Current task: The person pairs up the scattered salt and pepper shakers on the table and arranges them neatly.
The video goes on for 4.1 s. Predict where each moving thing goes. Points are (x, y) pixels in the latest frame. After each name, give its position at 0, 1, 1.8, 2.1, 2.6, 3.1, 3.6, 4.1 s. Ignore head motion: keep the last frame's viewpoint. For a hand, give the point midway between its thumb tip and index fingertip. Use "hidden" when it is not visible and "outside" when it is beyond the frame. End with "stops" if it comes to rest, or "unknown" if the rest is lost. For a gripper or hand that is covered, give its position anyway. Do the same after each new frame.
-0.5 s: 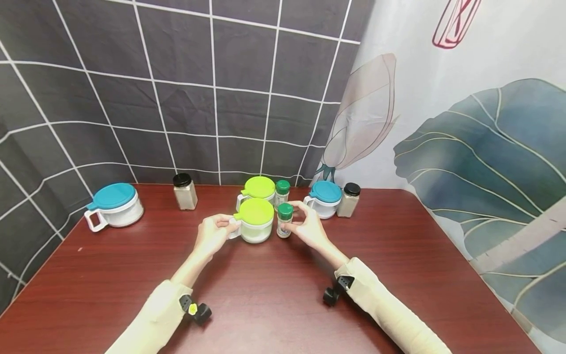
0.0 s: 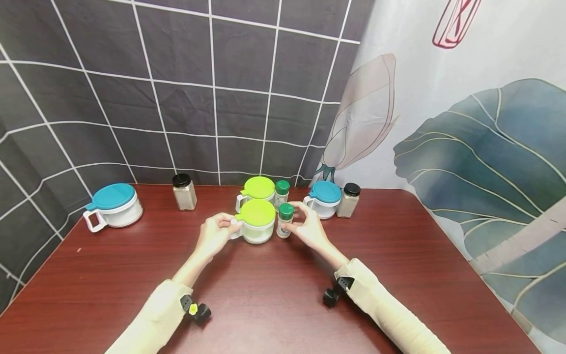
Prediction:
left hand: (241, 224) (245, 224) (248, 222) (248, 222) (248, 222) (245, 218) (230, 213) (212, 206)
right hand: (287, 216) (289, 217) (292, 216) (293, 216) (292, 214) (292, 207) (288, 200) (274, 196)

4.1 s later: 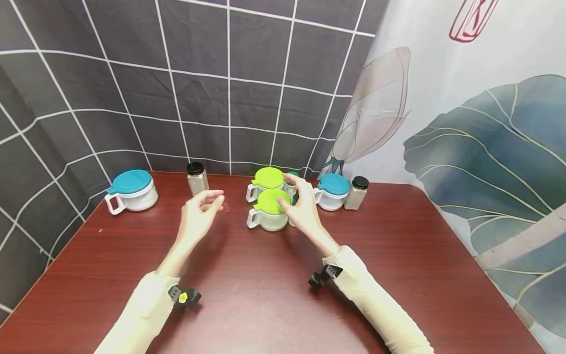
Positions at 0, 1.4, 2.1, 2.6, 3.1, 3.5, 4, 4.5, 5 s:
left hand: (225, 195) (177, 197) (159, 190) (153, 184) (143, 181) (136, 181) (119, 181) (106, 188) (112, 192)
right hand: (285, 187) (233, 190) (218, 182) (211, 179) (206, 177) (205, 176) stops

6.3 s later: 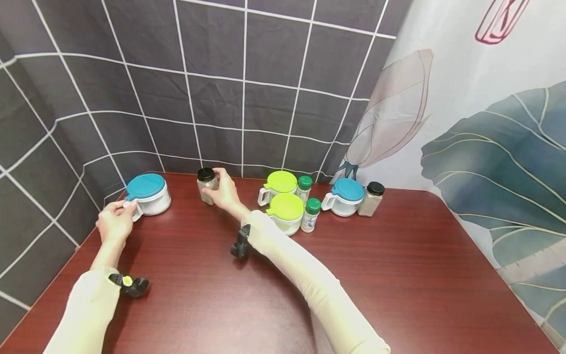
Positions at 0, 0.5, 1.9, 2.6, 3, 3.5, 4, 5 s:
white seasoning pot with blue lid: (149, 195) (149, 196) (163, 201) (179, 207) (185, 211) (197, 217) (206, 221) (227, 238)
square glass shaker with black cap: (208, 186) (208, 187) (213, 194) (220, 202) (227, 206) (239, 213) (250, 216) (271, 236)
left hand: (131, 202) (133, 205) (142, 208) (158, 213) (164, 217) (176, 223) (185, 228) (204, 242)
right hand: (210, 180) (210, 181) (213, 188) (221, 196) (228, 200) (241, 206) (252, 209) (275, 231)

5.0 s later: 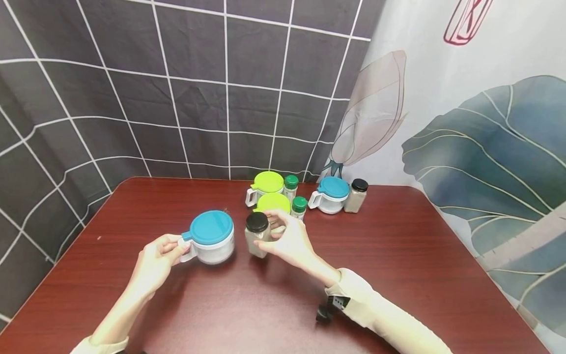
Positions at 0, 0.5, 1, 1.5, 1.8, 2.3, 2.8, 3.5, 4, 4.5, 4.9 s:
white seasoning pot with blue lid: (212, 237) (228, 243) (245, 247) (262, 248) (272, 250) (287, 249) (299, 244) (316, 239) (325, 234) (329, 227) (332, 223)
square glass shaker with black cap: (257, 234) (275, 243) (287, 251) (297, 253) (305, 253) (319, 254) (334, 250) (347, 241) (357, 235) (360, 228) (361, 225)
left hand: (191, 244) (208, 250) (224, 253) (242, 252) (251, 253) (268, 250) (281, 247) (301, 242) (311, 237) (317, 232) (321, 229)
right hand: (262, 229) (279, 238) (292, 246) (303, 248) (312, 248) (326, 250) (341, 246) (355, 237) (365, 230) (368, 224) (369, 220)

